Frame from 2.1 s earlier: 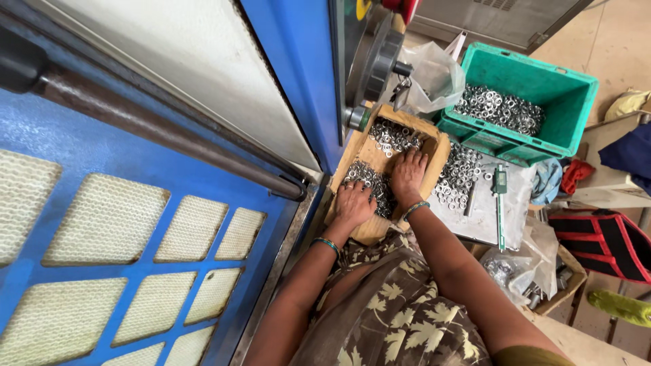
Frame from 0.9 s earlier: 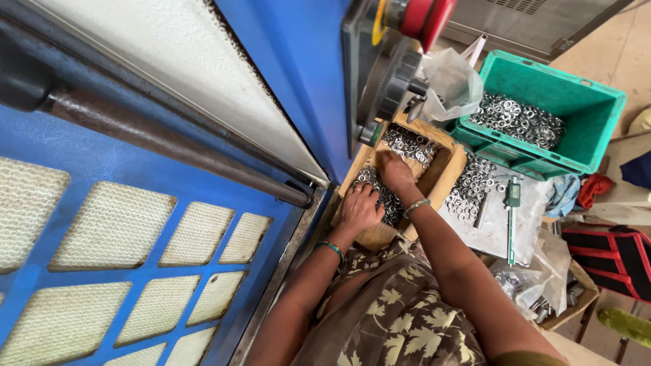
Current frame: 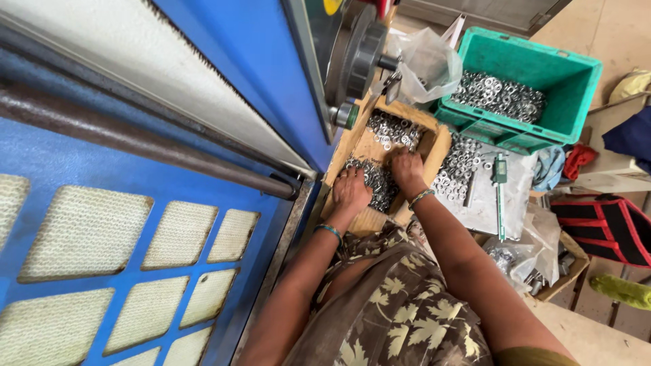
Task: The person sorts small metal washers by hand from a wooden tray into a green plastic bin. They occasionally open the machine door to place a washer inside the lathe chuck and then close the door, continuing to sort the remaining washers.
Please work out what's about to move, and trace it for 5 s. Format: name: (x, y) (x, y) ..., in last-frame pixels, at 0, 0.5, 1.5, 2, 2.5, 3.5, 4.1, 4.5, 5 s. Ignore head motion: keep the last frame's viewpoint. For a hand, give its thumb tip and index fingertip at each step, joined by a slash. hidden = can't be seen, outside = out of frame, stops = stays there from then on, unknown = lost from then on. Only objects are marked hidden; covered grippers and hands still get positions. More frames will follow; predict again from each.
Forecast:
left hand: (367, 187)/(360, 170) (364, 185)/(359, 177) (364, 181)/(361, 174) (353, 169)/(356, 168) (357, 174)/(358, 171) (353, 176)/(353, 177) stops
right hand: (398, 162)/(399, 159) (390, 166)/(382, 159) (383, 176)/(379, 175) (377, 172)/(373, 170) (369, 176)/(373, 170) (371, 177)/(373, 168) (370, 178)/(372, 170) (372, 168)/(373, 166) (369, 165)/(368, 164)

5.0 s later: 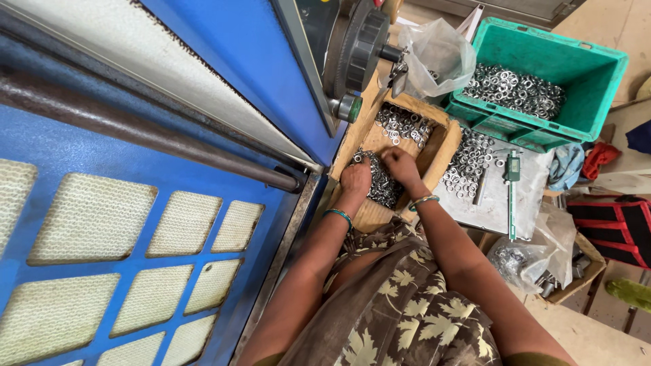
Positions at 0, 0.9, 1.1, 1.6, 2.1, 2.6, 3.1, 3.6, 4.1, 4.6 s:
left hand: (364, 166)/(363, 162) (374, 160)/(374, 165) (372, 163)/(371, 161) (368, 164)/(368, 163) (367, 165)/(366, 162) (375, 172)/(371, 169) (381, 168)/(372, 165) (372, 161)/(370, 156) (376, 161)/(368, 159) (361, 155)/(364, 158)
right hand: (384, 155)/(382, 155) (389, 153)/(390, 150) (401, 149)/(400, 147) (392, 153)/(388, 152) (384, 161)/(381, 154) (382, 164)/(381, 153) (380, 165)/(381, 153) (401, 144)/(399, 144) (397, 151)/(392, 145) (374, 168)/(377, 161)

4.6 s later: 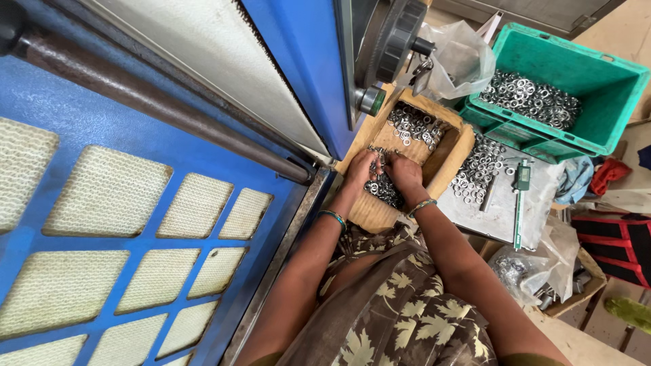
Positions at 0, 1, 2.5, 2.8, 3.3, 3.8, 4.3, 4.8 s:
handful of metal washers: hidden hidden (404, 165) (398, 170) (401, 167) (480, 159) (496, 154) hidden
left hand: (374, 154)/(377, 158) (376, 162)/(375, 163) (379, 150)/(386, 157) (380, 148)/(391, 149) (381, 154)/(391, 153) (395, 171)/(397, 165) (385, 168)/(384, 164) (390, 179)/(384, 171)
right hand: (386, 168)/(389, 161) (388, 167)/(391, 160) (414, 153)/(400, 152) (406, 157)/(395, 160) (407, 156)/(399, 158) (503, 145)/(488, 139) (528, 128)/(507, 131) (409, 140)/(409, 137)

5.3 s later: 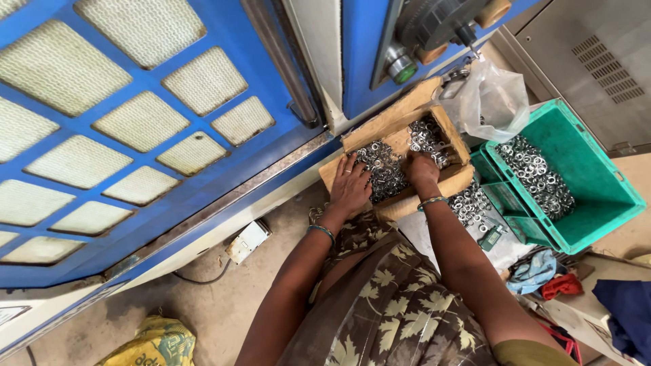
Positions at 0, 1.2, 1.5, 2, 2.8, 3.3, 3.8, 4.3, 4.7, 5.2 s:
right hand: (403, 164)/(407, 158) (384, 156)/(383, 150) (381, 152)/(382, 143) (397, 143)/(394, 141) (387, 148)/(389, 143) (389, 156)/(385, 155) (388, 158)/(388, 155) (385, 158)/(396, 152) (386, 158)/(401, 152) (389, 154)/(396, 153)

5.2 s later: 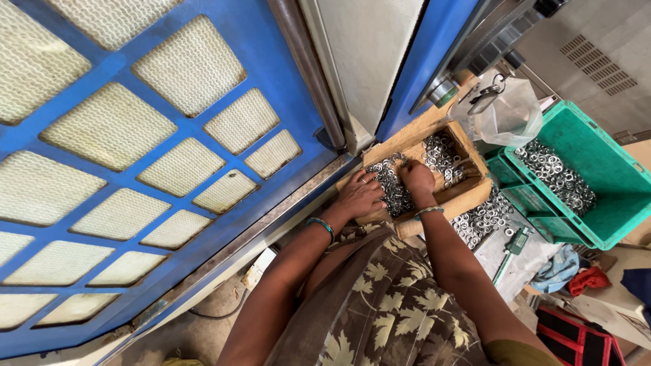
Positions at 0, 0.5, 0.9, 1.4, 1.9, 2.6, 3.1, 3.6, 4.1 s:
right hand: (402, 167)/(408, 165) (404, 160)/(403, 167) (397, 171)/(396, 167) (395, 173)/(395, 168) (446, 159)/(451, 154) (416, 176)/(408, 166) (414, 168)/(409, 160) (417, 166)/(413, 162) (408, 173)/(410, 166)

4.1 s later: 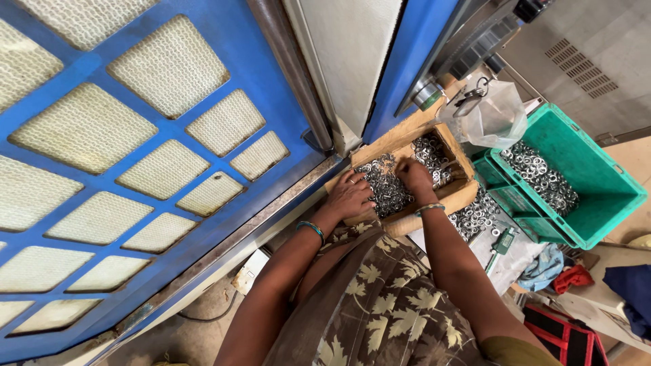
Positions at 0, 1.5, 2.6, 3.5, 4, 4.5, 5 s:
left hand: (375, 204)/(369, 197) (369, 186)/(367, 183) (370, 190)/(368, 187) stops
right hand: (398, 174)/(400, 167) (375, 187)/(373, 185) (403, 187)/(406, 179) (404, 180)/(405, 181) (401, 190)/(398, 177) (400, 189)/(399, 184) (402, 177)/(401, 179)

